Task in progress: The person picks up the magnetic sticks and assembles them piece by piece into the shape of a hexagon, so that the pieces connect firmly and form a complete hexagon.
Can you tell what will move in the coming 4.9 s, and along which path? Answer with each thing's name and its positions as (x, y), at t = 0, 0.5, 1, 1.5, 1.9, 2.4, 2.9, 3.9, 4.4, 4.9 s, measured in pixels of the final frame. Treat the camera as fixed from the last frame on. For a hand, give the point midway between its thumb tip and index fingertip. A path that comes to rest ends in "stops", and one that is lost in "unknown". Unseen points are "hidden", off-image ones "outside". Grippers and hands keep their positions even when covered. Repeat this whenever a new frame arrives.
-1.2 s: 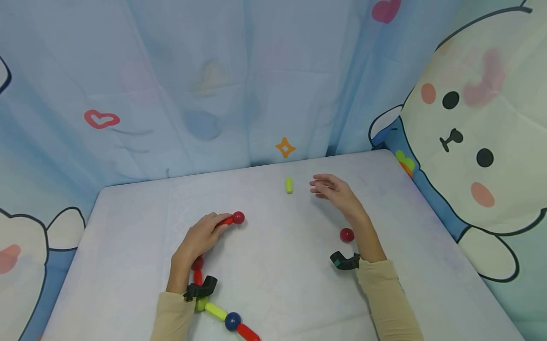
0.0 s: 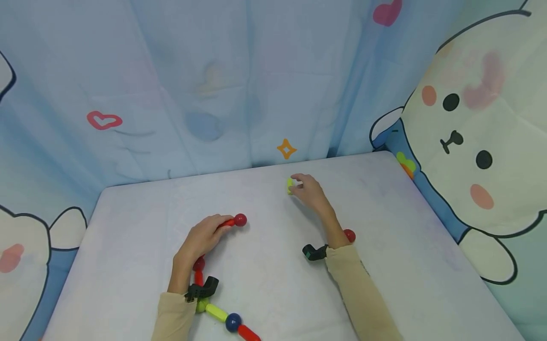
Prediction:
short yellow-green magnetic stick: (291, 187) (290, 186) (273, 202) (260, 225) (257, 227) (257, 228) (256, 228) (254, 232) stops
right hand: (305, 182) (302, 185) (287, 200) (277, 223) (274, 226) (274, 227) (273, 228) (271, 230) stops

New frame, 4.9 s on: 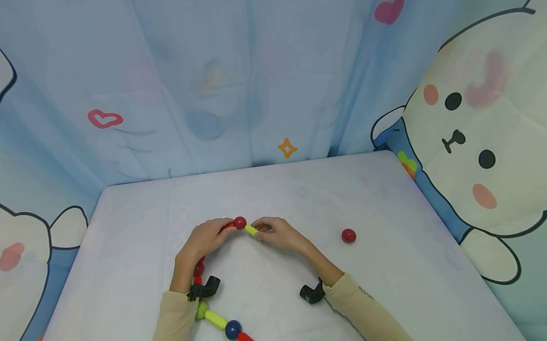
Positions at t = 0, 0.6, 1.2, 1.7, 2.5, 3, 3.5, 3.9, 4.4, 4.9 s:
short yellow-green magnetic stick: (251, 230) (250, 228) (248, 227) (246, 226) (242, 227) stops
right hand: (270, 229) (271, 228) (271, 229) (271, 229) (276, 223) (281, 219) (311, 214) (346, 221) (356, 232) (352, 230)

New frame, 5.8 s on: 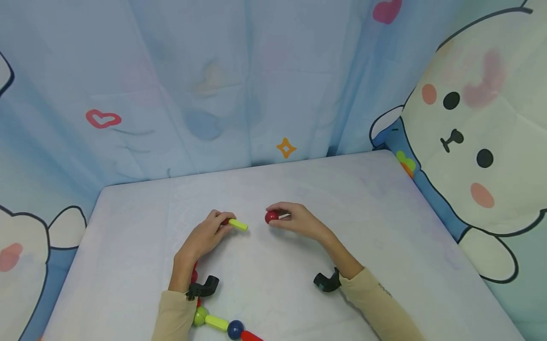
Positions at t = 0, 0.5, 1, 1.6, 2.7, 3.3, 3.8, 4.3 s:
red magnetic ball: (272, 218) (258, 226) (254, 229) (253, 229) (249, 228) stops
right hand: (285, 216) (270, 225) (266, 228) (266, 228) (279, 266) (274, 309) (267, 314) (271, 326)

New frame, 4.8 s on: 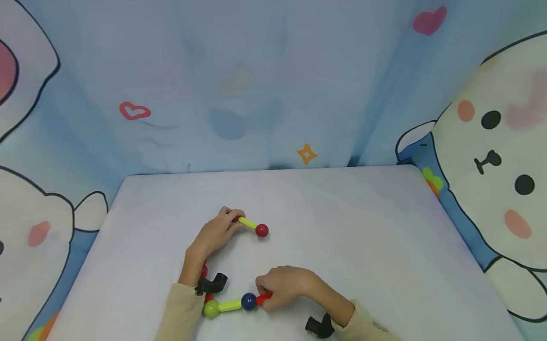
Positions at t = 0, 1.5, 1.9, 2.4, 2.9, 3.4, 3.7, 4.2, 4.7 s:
red magnetic ball: (262, 230) (259, 224) (259, 225) (260, 221) stops
chain of magnetic sticks and balls: (211, 309) (229, 296) (237, 297) (245, 296) (247, 295) (246, 296) (247, 296) (249, 294) (266, 289)
right hand: (281, 298) (271, 244) (272, 242) (275, 239) (277, 239) (279, 247) (278, 248) (279, 247) (284, 237)

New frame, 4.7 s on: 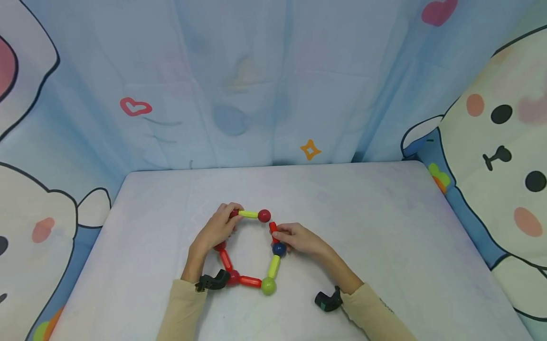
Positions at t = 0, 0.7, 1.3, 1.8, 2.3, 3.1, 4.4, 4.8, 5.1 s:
short yellow-green magnetic stick: (249, 214) (255, 214) (259, 213) (264, 213) (267, 214) (269, 215) stops
red magnetic ball: (264, 216) (271, 214) (274, 213) (280, 213) (282, 213) (285, 214) (288, 213) stops
chain of magnetic sticks and balls: (268, 286) (278, 283) (285, 280) (287, 280) (289, 278) (292, 277) (294, 273) (295, 272) (296, 269)
left hand: (260, 213) (265, 213) (266, 212) (267, 214) (270, 215) (269, 221) stops
right hand: (287, 234) (291, 229) (295, 225) (298, 226) (301, 224) (304, 226) (310, 227) (312, 224) (313, 223)

